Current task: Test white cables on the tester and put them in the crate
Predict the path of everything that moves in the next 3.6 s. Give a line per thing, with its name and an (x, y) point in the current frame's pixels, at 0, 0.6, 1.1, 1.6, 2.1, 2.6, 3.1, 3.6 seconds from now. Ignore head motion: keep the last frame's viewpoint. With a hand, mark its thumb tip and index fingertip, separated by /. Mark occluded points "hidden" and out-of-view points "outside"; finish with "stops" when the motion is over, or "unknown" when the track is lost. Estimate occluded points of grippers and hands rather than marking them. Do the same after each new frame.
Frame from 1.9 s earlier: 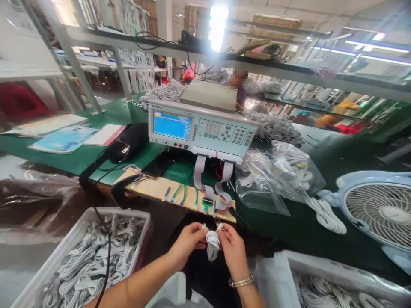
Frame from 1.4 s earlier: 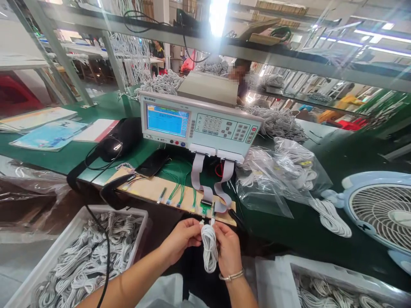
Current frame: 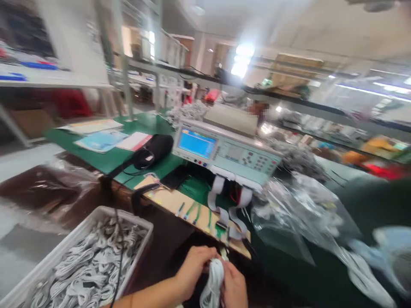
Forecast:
coiled white cable: hidden hidden outside (213, 279) (215, 281) (222, 271) stops
right hand: (220, 252)/(209, 256) outside outside (227, 267)/(226, 261) (219, 263)/(216, 255) (226, 251)/(223, 258) (226, 251)/(222, 255) (226, 252)/(221, 254)

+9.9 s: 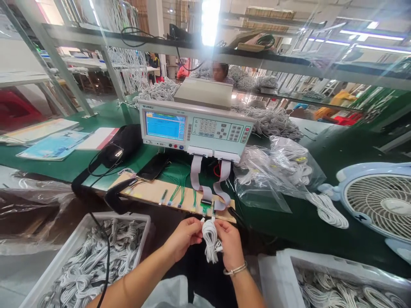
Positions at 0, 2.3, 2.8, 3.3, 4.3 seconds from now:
coiled white cable: (218, 246) hidden hidden (203, 268) (211, 245)

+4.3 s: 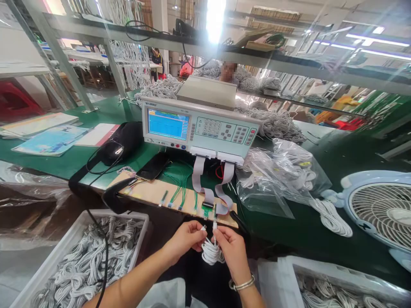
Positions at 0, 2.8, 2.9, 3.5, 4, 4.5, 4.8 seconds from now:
coiled white cable: hidden outside outside (192, 260) (208, 254) (212, 261) (213, 252)
coiled white cable: hidden hidden hidden (224, 287) (212, 289) (225, 272) (219, 275)
right hand: (214, 229)/(212, 229) outside outside (210, 240)/(207, 235) (215, 239)/(213, 239) (217, 232)/(213, 228) (215, 228)/(211, 228)

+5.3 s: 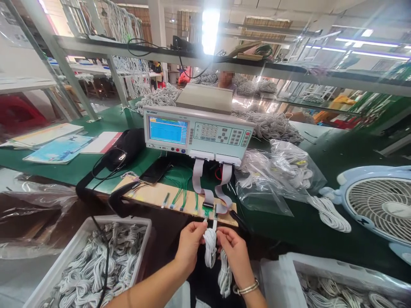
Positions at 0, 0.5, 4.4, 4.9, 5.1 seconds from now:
coiled white cable: (225, 274) (222, 247) (188, 248) (205, 257) (205, 260)
left hand: (205, 222)/(204, 229) (205, 215)/(212, 222) (185, 248)/(192, 263) (207, 238)/(214, 242) (208, 240)/(209, 229)
right hand: (218, 231)/(215, 230) (215, 223)/(211, 224) (161, 290)/(152, 290) (217, 247)/(218, 235) (215, 247)/(214, 243)

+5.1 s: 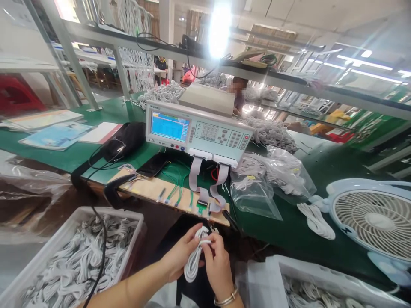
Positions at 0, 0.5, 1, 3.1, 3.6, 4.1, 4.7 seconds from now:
coiled white cable: (195, 254) (207, 250) (206, 249) hidden hidden hidden hidden
coiled white cable: hidden hidden hidden hidden outside outside (231, 253)
left hand: (200, 236)/(201, 226) (199, 225)/(196, 227) (199, 220)/(195, 226) unknown
right hand: (205, 243)/(205, 239) (206, 224)/(204, 222) (210, 229)/(208, 228) (193, 258)/(197, 259) outside outside (249, 238)/(246, 229)

